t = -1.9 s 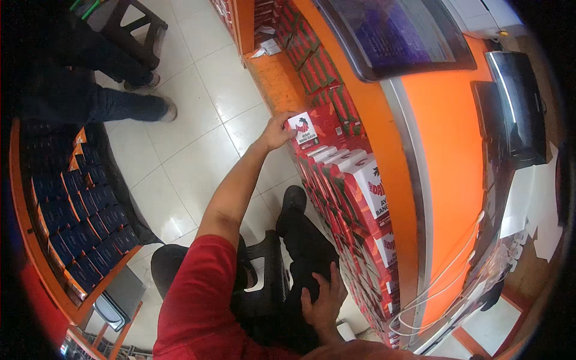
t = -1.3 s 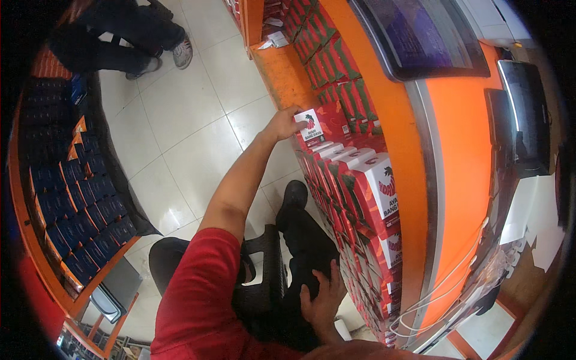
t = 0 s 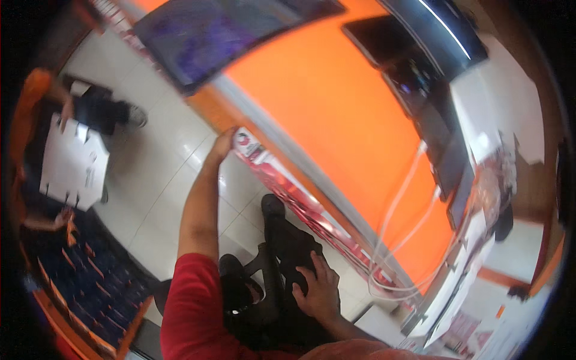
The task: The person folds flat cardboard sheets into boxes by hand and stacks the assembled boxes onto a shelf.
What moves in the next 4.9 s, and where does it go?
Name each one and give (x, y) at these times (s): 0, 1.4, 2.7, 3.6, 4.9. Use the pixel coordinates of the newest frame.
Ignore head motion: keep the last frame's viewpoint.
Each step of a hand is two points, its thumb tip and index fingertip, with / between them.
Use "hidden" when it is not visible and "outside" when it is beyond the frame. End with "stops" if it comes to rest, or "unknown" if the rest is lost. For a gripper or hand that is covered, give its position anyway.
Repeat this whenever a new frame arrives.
red printed cardboard box: (248, 144) (246, 168) stops
red printed cardboard box: hidden hidden outside (221, 353) outside
left hand: (233, 129)/(238, 130) (234, 347)/(228, 335) outside (247, 351)/(245, 339) outside

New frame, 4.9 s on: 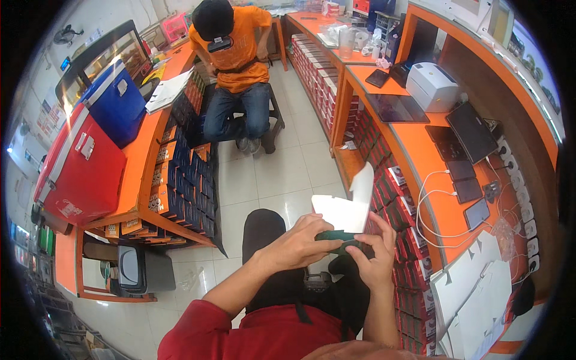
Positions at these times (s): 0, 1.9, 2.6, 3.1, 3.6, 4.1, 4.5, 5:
red printed cardboard box: (347, 216) (322, 267) (340, 263) (338, 254) (327, 241) (338, 238) (343, 244) (337, 247)
left hand: (326, 254)/(340, 244) (316, 246)/(319, 235) (296, 248)/(324, 235) (318, 264)/(322, 245) (307, 242)/(312, 236) (309, 243)/(299, 221) (317, 241)/(313, 216) (311, 231)/(315, 219)
right hand: (349, 250)/(359, 237) (345, 262)/(343, 253) (362, 252)/(368, 240) (390, 247)/(380, 241) (357, 249)/(368, 234) (368, 242)/(373, 231) (367, 245)/(361, 238) (355, 248)/(360, 239)

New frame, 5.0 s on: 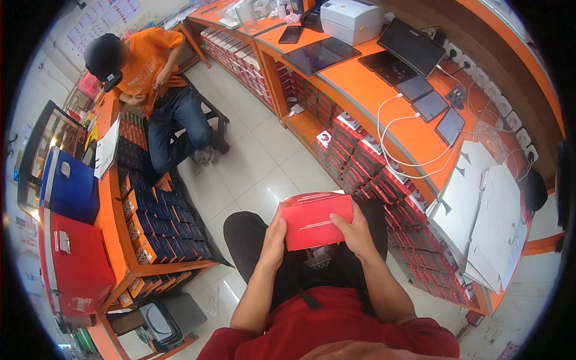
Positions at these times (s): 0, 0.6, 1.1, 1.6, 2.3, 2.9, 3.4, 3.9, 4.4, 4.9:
red printed cardboard box: (317, 220) (312, 235) (297, 180) (325, 126) (331, 126) (333, 128) (332, 129) (334, 130) (333, 130) (329, 132)
left hand: (283, 217)/(283, 202) (291, 230)/(296, 223) (282, 197)/(273, 192) (318, 143)/(306, 139) (326, 142)/(321, 135) (333, 134)/(329, 131) (330, 136)/(332, 135) (331, 135)/(334, 137) (325, 129)/(330, 135) (314, 129)/(319, 132)
right hand: (335, 214)/(337, 201) (331, 243)/(329, 215) (340, 227)/(351, 204) (345, 220)/(350, 204) stops

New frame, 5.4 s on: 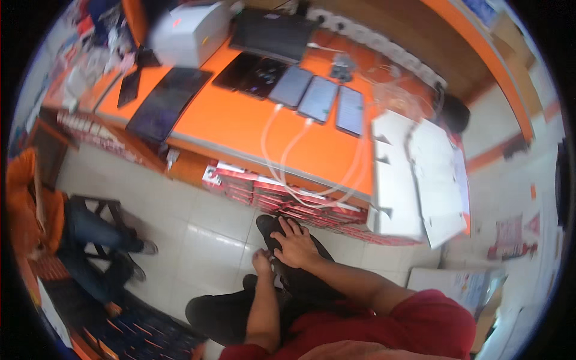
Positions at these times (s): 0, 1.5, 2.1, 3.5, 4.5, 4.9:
red and white cardboard box blank: (436, 180) (434, 171) (462, 132) (214, 275) (222, 262) (218, 251)
left hand: (259, 249)/(263, 249) (249, 255)/(251, 251) (255, 254)/(257, 248) (214, 298)/(213, 285) (228, 282)/(227, 272) (245, 296)/(236, 284)
right hand: (278, 250)/(276, 233) (443, 179)/(440, 185) (465, 167)/(467, 155) (383, 288)/(388, 283) (327, 240)/(327, 220) (277, 231)/(270, 213)

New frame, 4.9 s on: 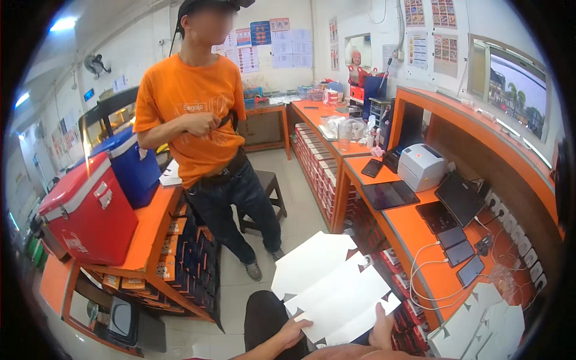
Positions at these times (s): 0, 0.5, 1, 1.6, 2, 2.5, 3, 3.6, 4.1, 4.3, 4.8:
red and white cardboard box blank: (333, 288) (342, 285) (316, 296) (313, 295) (316, 300) (344, 320) (354, 311) (349, 307) (345, 322) (345, 333) (328, 297)
left hand: (312, 321)/(315, 313) (320, 313)/(321, 310) (322, 305)/(325, 300) (332, 314)/(339, 313) (326, 309)/(333, 308) (331, 347)/(339, 337) (324, 330)/(340, 312) (326, 326)/(345, 313) (303, 324)/(319, 315) (297, 320)/(311, 308) (335, 313)/(336, 304)
right hand: (377, 307)/(382, 298) (374, 305)/(376, 294) (347, 327)/(346, 313) (345, 331)/(350, 318) (333, 330)/(338, 322) (357, 321)/(357, 310) (369, 312)/(376, 305) (351, 316)/(357, 303) (395, 313)/(380, 314) (375, 326)/(370, 322) (332, 319)/(334, 309)

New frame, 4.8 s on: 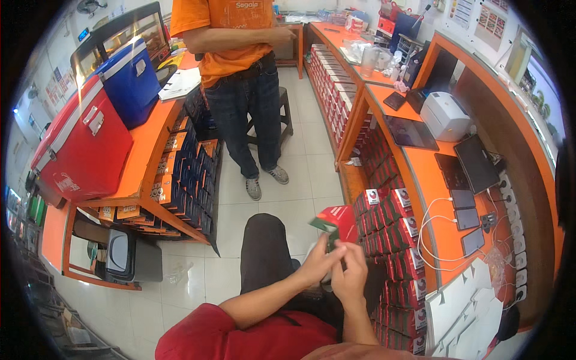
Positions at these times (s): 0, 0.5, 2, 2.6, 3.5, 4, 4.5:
red and white cardboard box blank: (337, 229) (328, 249) (333, 246) (334, 249) (347, 238) (352, 233) (349, 262)
left hand: (342, 250)/(343, 239) (324, 233)/(333, 230) (331, 239)/(340, 239) (319, 281)/(327, 276) (331, 256)/(325, 231) (332, 256)/(326, 228) (308, 248)/(318, 245)
right hand: (338, 256)/(342, 244) (338, 273)/(359, 239) (336, 265)/(343, 258) (339, 283)/(344, 271) (336, 267)/(342, 262) (334, 268)/(341, 248) (384, 262)/(393, 251)

